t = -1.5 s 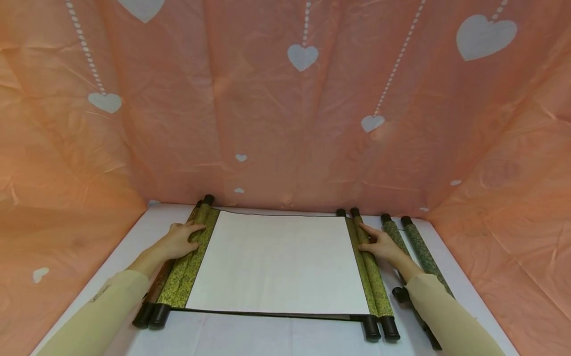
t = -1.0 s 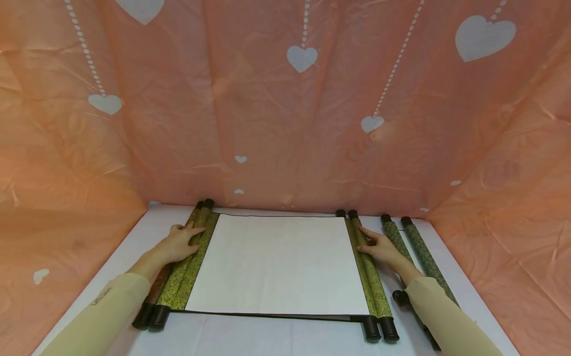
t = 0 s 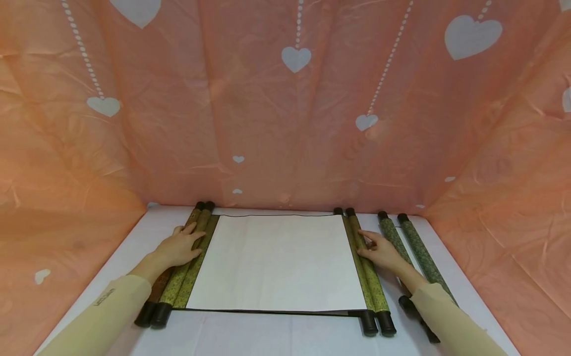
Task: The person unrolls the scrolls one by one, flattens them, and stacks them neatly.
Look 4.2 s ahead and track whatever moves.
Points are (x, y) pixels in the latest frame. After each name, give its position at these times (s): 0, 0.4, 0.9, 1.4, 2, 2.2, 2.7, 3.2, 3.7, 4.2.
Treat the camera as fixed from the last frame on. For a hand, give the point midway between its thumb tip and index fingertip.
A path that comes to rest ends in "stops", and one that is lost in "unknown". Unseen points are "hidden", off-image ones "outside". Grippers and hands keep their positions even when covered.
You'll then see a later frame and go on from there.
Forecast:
dark green patterned scroll: (415, 261) (415, 261) (415, 261) (415, 261) (416, 270) (414, 268) (412, 268) (411, 267) (406, 248) (361, 237)
left hand: (200, 243) (218, 229) (277, 211) (352, 236) (395, 267) (401, 274) (407, 280) (407, 274) (401, 256) (355, 232)
right hand: (354, 241) (363, 231) (402, 233) (428, 260) (423, 266) (420, 267) (416, 267) (415, 264) (411, 246) (370, 236)

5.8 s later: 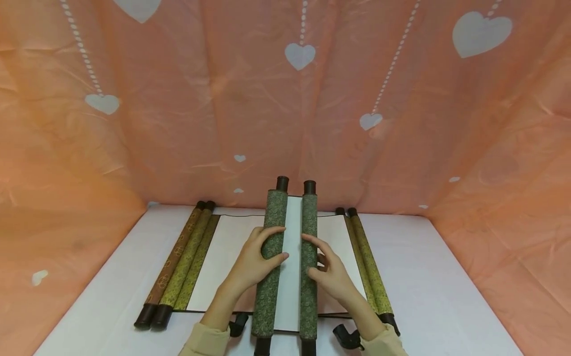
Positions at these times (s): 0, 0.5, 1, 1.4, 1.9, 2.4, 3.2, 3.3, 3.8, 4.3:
left hand: (282, 241) (274, 238) (267, 238) (268, 238) (259, 236) (262, 237) (252, 236) (254, 236) (251, 237) (243, 238)
right hand: (300, 252) (306, 246) (316, 242) (316, 239) (332, 236) (328, 236) (341, 234) (338, 234) (348, 235) (357, 236)

